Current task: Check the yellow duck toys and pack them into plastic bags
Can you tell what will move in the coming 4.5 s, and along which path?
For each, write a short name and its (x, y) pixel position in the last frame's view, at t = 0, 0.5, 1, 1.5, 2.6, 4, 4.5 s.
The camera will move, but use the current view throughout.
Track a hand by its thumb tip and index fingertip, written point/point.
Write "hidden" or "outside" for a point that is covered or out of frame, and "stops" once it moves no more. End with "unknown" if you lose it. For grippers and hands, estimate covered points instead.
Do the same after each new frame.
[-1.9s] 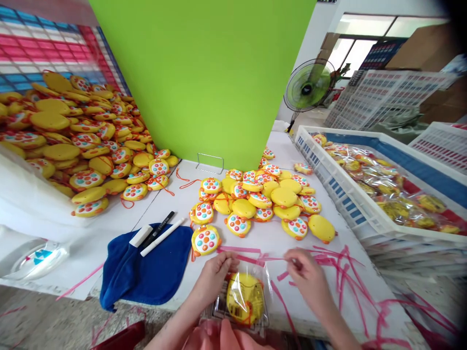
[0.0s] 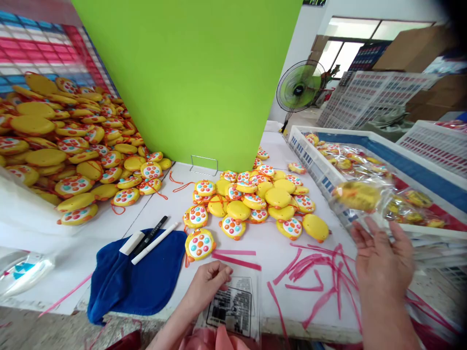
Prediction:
yellow duck toy: (315, 227) (315, 227) (290, 245) (245, 255) (230, 297) (242, 292) (240, 301)
clear plastic bag: (233, 303) (238, 305) (240, 305) (241, 302) (235, 292) (243, 286) (241, 300)
left hand: (232, 268)/(231, 278) (234, 278)/(237, 267) (239, 274)/(235, 273) (242, 278)/(243, 278) (229, 262)/(231, 258) (230, 262)/(236, 263) (236, 268)/(244, 269)
right hand: (372, 231)/(389, 220) (308, 226)/(330, 219) (299, 242)/(295, 226) (245, 251)/(243, 232) (253, 253)/(247, 242) (279, 253)/(275, 248) (242, 258)/(230, 252)

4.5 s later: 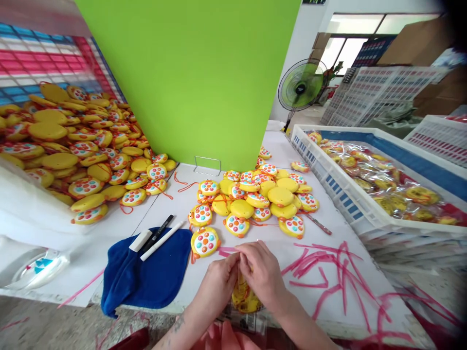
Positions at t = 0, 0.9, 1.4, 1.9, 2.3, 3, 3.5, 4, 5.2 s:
yellow duck toy: (245, 296) (245, 284) (246, 282) (241, 280) (240, 283) (245, 280) (266, 255) hidden hidden
yellow duck toy: (206, 241) (206, 241) (206, 241) (206, 241) (206, 241) (206, 241) (206, 241) (206, 241) (272, 270)
clear plastic bag: (246, 294) (246, 281) (246, 281) (242, 278) (240, 279) (244, 279) (267, 253) hidden hidden
left hand: (241, 264)/(249, 265) (233, 258)/(234, 263) (228, 259)/(234, 259) (224, 254)/(216, 269) (226, 256)/(226, 244) (222, 260)/(222, 269) (231, 263)/(222, 261) (235, 272)/(242, 269) (239, 267)/(241, 268)
right hand: (246, 254)/(235, 248) (280, 256)/(277, 252) (269, 260)/(266, 259) (266, 251)/(259, 249) (257, 254)/(256, 256) (268, 257)/(264, 260) (290, 241)/(290, 245) (224, 247)/(218, 230) (271, 253)/(263, 246)

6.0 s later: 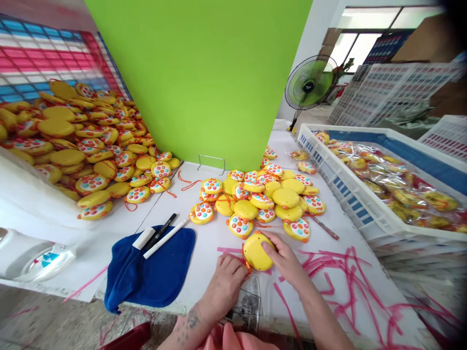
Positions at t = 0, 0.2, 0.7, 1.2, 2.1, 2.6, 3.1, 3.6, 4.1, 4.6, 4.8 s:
yellow duck toy: (258, 252) (247, 263) (244, 275) (243, 273) (246, 269) (247, 270) (243, 305) (244, 303) (245, 298) stops
clear plastic bag: (245, 301) (245, 299) (244, 303) (246, 307) (246, 305) (242, 303) (244, 298) (245, 301) (245, 292) stops
pink adhesive backing strip: hidden hidden hidden hidden hidden hidden hidden hidden (279, 256) (318, 254) hidden
left hand: (247, 274)/(249, 274) (244, 272)/(246, 272) (246, 285)/(242, 276) (249, 299)/(236, 288) (246, 293)/(237, 288) (246, 282)/(242, 282) (237, 268)/(233, 254) (239, 265)/(244, 263) (235, 261)/(240, 259) (237, 265)/(237, 269) (236, 266)/(238, 270)
right hand: (262, 242)/(257, 231) (248, 251)/(239, 242) (261, 256)/(255, 248) (244, 260)/(240, 254) (260, 258)/(255, 240) (262, 261)/(252, 252) (269, 260)/(263, 248) (248, 260)/(238, 246) (296, 257)/(293, 253) (336, 274)/(328, 266) (274, 270)/(268, 262)

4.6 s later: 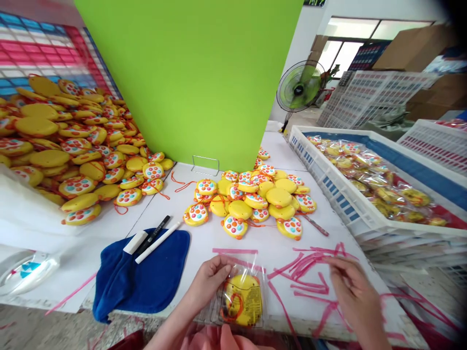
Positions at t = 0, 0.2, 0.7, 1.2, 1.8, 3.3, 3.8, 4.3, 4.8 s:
yellow duck toy: (290, 227) (290, 227) (290, 227) (290, 227) (289, 226) (259, 254) (256, 272) (242, 253) (235, 270)
left hand: (232, 266)/(233, 270) (232, 266)/(233, 271) (223, 271)/(227, 272) (229, 270)/(226, 280) (239, 279)/(238, 270) (231, 271)/(226, 248) (229, 270)/(227, 262) (239, 277)/(242, 276) (236, 273)/(237, 272)
right hand: (327, 270)/(320, 263) (269, 269)/(263, 262) (268, 271)/(266, 272) (268, 266)/(267, 282) (292, 234)/(294, 225) (268, 256)/(264, 239) (265, 276)/(257, 255) (246, 247)/(243, 233) (250, 251)/(244, 248)

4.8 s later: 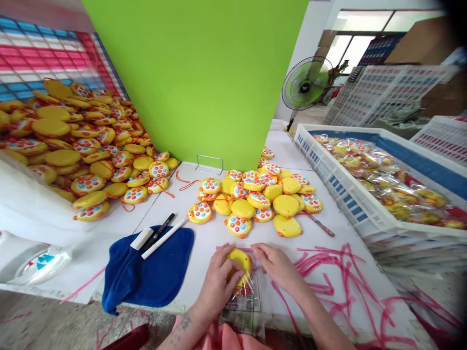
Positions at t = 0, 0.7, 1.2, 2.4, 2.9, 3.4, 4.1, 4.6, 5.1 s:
yellow duck toy: (239, 267) (241, 305) (246, 294) (246, 292) (248, 293) (248, 290) (434, 174) hidden hidden
yellow duck toy: (287, 226) (287, 226) (287, 226) (287, 226) (287, 226) (287, 226) (287, 226) (277, 232) (268, 257)
clear plastic bag: (244, 290) (242, 296) (246, 287) (247, 286) (247, 291) (247, 289) (431, 174) hidden hidden
left hand: (239, 271)/(240, 270) (238, 272)/(238, 275) (236, 261)/(237, 263) (240, 266)/(239, 265) (230, 265)/(235, 258) (225, 264)/(222, 279) (235, 263)/(236, 263) (235, 260)/(235, 260) (234, 262)/(233, 240)
right hand: (253, 250)/(247, 247) (252, 250)/(248, 238) (257, 249)/(251, 238) (334, 265)/(326, 257) (271, 267)/(266, 263) (274, 259)/(264, 263) (329, 222)/(327, 213) (277, 238)/(275, 223) (271, 268)/(263, 248)

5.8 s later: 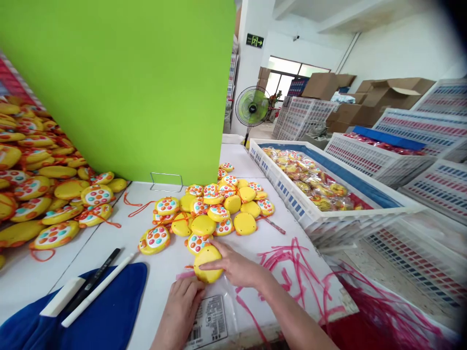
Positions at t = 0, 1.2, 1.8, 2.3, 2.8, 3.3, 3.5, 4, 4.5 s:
yellow duck toy: (208, 263) (207, 317) (200, 319) (201, 322) (207, 313) (199, 298) (195, 296) (196, 295) (198, 278)
clear plastic bag: (211, 316) (209, 307) (203, 308) (205, 315) (209, 309) (200, 295) (197, 293) (199, 290) (200, 275)
pink adhesive backing strip: hidden hidden hidden hidden hidden (242, 249) (249, 269) (226, 274) hidden
left hand: (204, 290)/(206, 291) (203, 287)/(201, 298) (186, 278)/(191, 286) (199, 284)/(206, 283) (201, 277)/(209, 277) (186, 264)/(191, 266) (185, 264)/(190, 266) (190, 267)/(191, 272) (190, 261)/(192, 264)
right hand: (228, 272)/(202, 268) (216, 267)/(209, 253) (222, 265)/(220, 249) (197, 280)/(180, 268) (211, 270)/(198, 258) (260, 246)/(256, 247) (271, 252)/(261, 249) (237, 269)/(227, 279) (259, 253)/(255, 252)

